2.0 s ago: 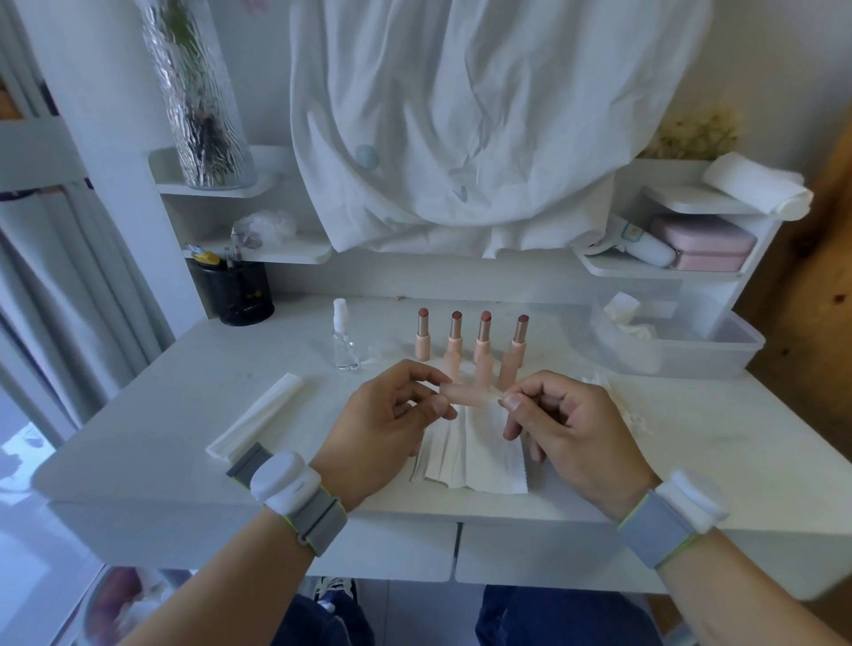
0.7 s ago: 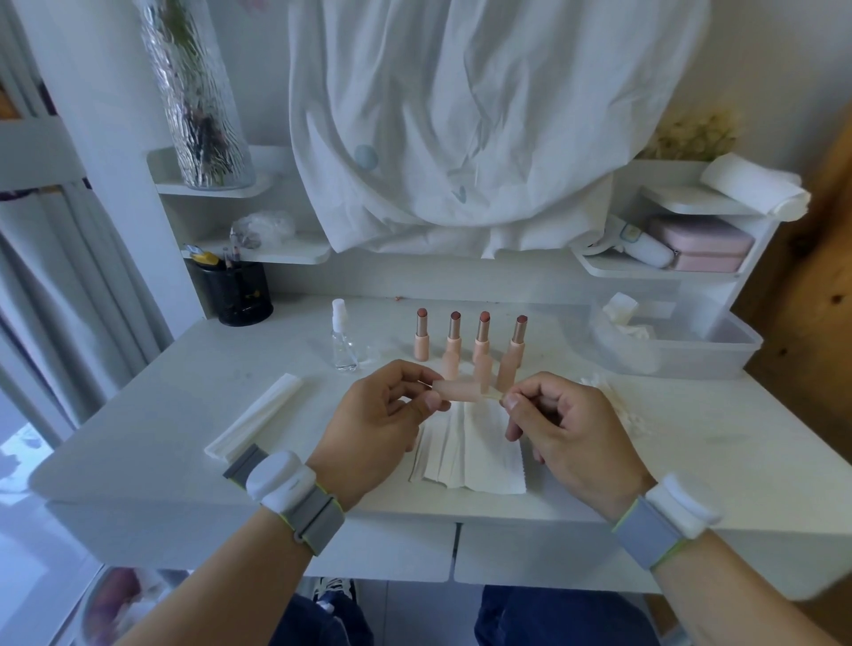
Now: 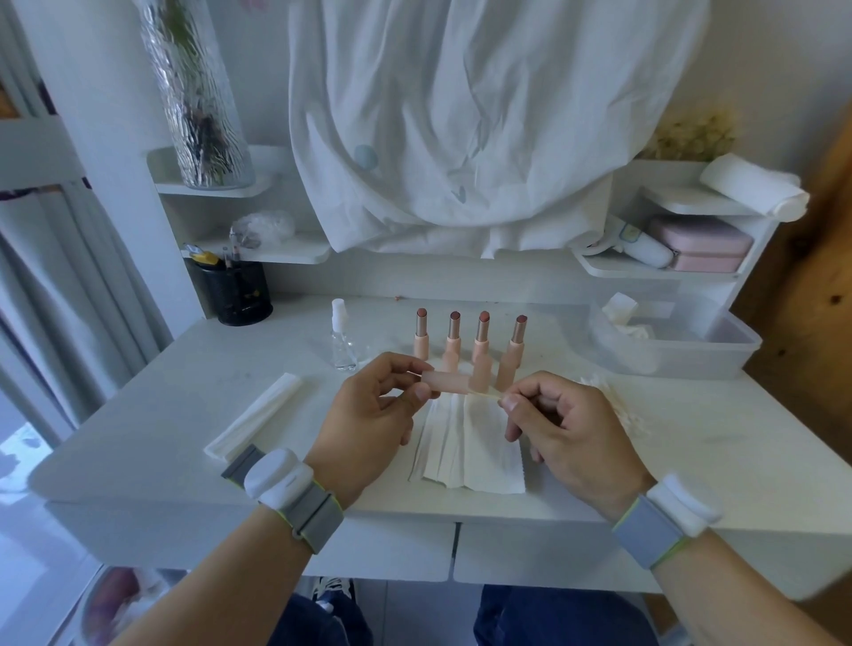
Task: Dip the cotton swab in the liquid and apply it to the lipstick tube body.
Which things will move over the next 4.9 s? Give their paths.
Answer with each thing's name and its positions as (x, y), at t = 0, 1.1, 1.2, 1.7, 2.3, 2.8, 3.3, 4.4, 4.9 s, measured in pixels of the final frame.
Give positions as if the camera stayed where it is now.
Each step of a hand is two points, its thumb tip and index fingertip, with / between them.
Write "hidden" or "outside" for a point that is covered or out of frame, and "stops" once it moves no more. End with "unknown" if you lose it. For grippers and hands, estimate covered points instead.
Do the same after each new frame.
translucent pink lipstick cap: (446, 382) (437, 377) (437, 378) (435, 377) (437, 378) (440, 381) (415, 358) (419, 364) hidden
left hand: (416, 384)/(424, 376) (408, 382)/(417, 373) (408, 382)/(418, 373) (407, 382)/(417, 373) (408, 383)/(418, 374) (411, 387)/(422, 377) (393, 358)/(396, 350) (416, 357)/(424, 341) (435, 348)/(455, 332)

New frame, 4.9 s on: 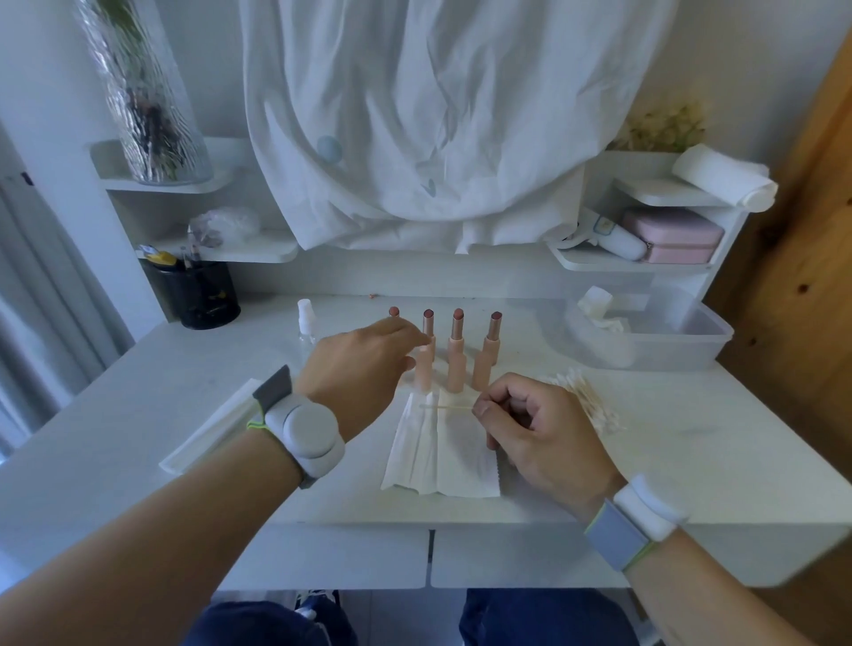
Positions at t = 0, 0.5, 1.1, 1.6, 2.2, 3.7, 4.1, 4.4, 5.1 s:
wooden cotton swab: (450, 406) (450, 405) (455, 390) (466, 390) (463, 405) (465, 403) stops
translucent pink lipstick cap: (423, 372) (425, 369) (403, 376) (419, 384) (429, 405) (427, 405) stops
left hand: (407, 349)/(428, 332) (411, 346)/(431, 344) (384, 371)/(390, 372) (397, 385)/(402, 381) (411, 405)/(413, 393) (415, 402)/(415, 391) (408, 395)/(405, 385) (415, 399)/(414, 392) (407, 397)/(407, 388)
right hand: (480, 405)/(481, 423) (482, 404)/(481, 420) (489, 393)/(489, 412) (490, 391)/(490, 409) (476, 409)/(475, 426) (480, 405)/(480, 424) (479, 405)/(480, 426) (483, 400)/(485, 422) (488, 396)/(490, 417)

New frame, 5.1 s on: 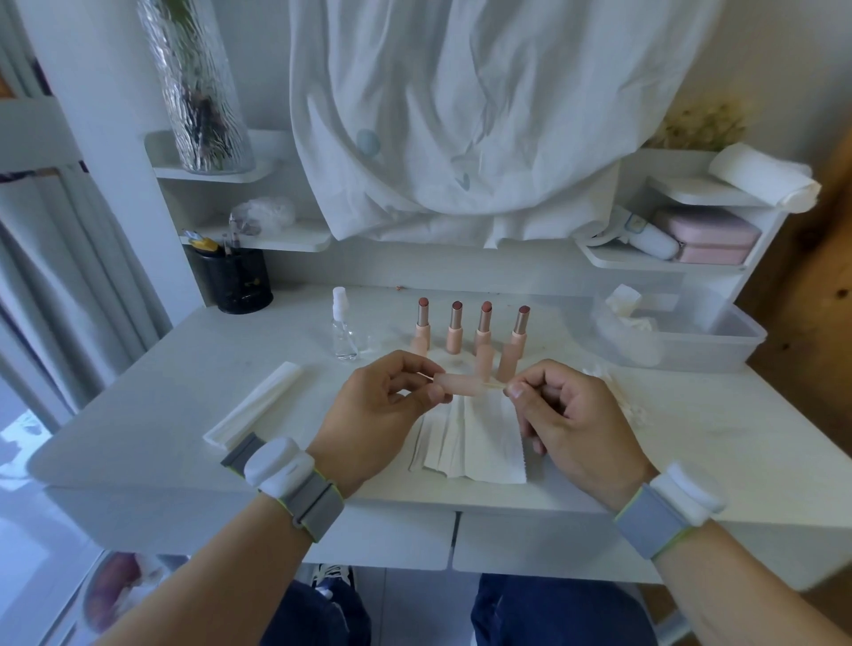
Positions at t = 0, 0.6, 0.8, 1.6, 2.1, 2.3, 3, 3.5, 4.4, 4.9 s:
translucent pink lipstick cap: (459, 384) (454, 380) (442, 370) (447, 373) (444, 371) (441, 369) (459, 382) (465, 386) stops
left hand: (437, 384)/(437, 376) (432, 384)/(432, 374) (422, 372)/(422, 363) (423, 378)/(427, 368) (419, 376)/(423, 367) (419, 376)/(421, 366) (434, 387)/(435, 378) (439, 392)/(441, 381) stops

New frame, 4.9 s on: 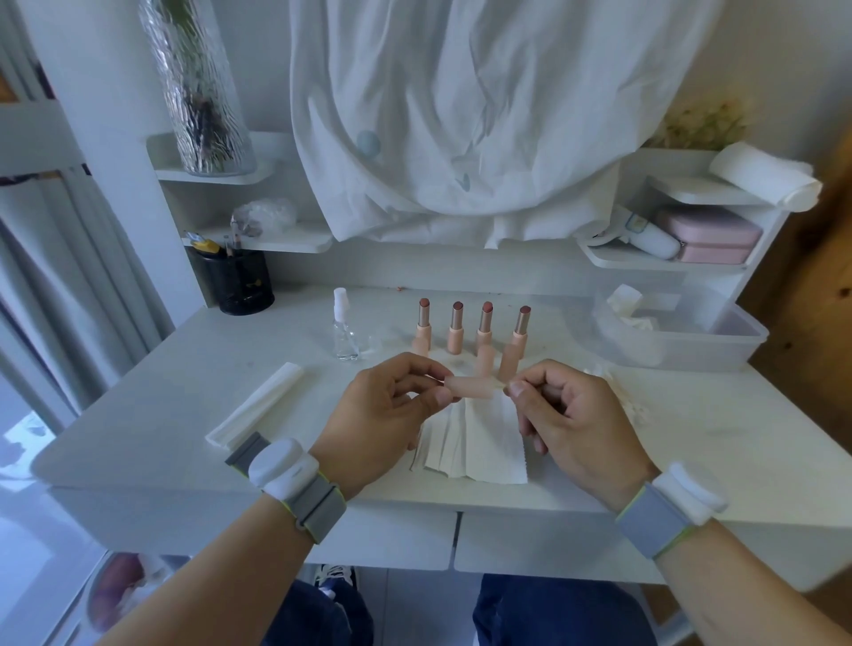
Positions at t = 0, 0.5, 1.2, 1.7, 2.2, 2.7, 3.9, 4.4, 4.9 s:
wooden cotton swab: (501, 386) (498, 385) (494, 384) (495, 384) (495, 381) (499, 375) (477, 395) stops
translucent pink lipstick cap: (469, 386) (464, 385) (453, 374) (453, 375) (452, 372) (450, 374) (449, 349) stops
left hand: (441, 389)/(442, 383) (437, 389)/(439, 381) (425, 379)/(427, 371) (426, 378)/(429, 371) (426, 377)/(426, 370) (424, 377)/(426, 371) (453, 327)/(460, 326) (458, 341)/(469, 324) (499, 350)/(502, 335)

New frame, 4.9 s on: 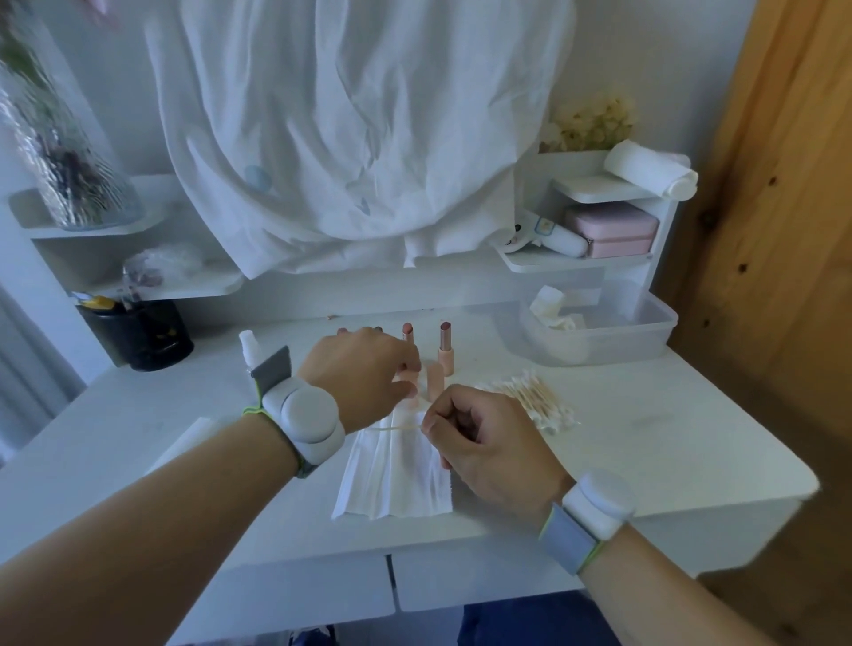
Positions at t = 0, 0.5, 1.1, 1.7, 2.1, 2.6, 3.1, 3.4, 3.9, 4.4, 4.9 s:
wooden cotton swab: (395, 428) (399, 421) (410, 406) (408, 419) (413, 416) (414, 416) (411, 423) (414, 420) stops
translucent pink lipstick cap: (409, 386) (362, 389) (372, 408) (384, 417) (385, 417) (385, 417) (386, 419) (390, 419) (389, 416) stops
left hand: (419, 372)/(423, 356) (347, 379)/(344, 383) (343, 407)/(346, 408) (355, 415)/(354, 416) (354, 415)/(357, 419) (356, 413)/(359, 419) (353, 415)/(359, 418) (360, 419)/(362, 417) (357, 418)/(359, 413) stops

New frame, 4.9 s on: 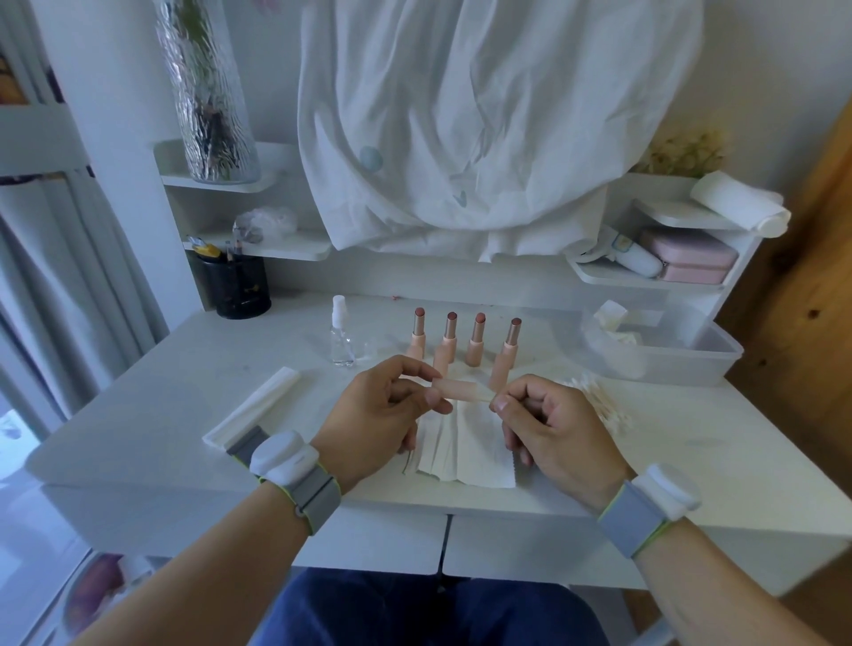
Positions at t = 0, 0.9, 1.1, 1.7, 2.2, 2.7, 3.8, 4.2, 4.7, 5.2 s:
wooden cotton swab: (487, 398) (487, 397) (488, 395) (486, 390) (486, 387) (480, 390) (483, 388) (478, 396) (470, 406) (469, 408)
translucent pink lipstick cap: (457, 389) (455, 390) (456, 392) (449, 385) (442, 379) (437, 375) (438, 375) (427, 355) (477, 362) (473, 368)
left hand: (431, 386)/(433, 384) (431, 386)/(432, 385) (431, 387)/(433, 385) (422, 386)/(426, 380) (415, 383)/(421, 375) (411, 376)/(417, 369) (412, 372)/(418, 371) (406, 350)/(407, 348) (481, 336)/(485, 337) (483, 353)/(494, 336)

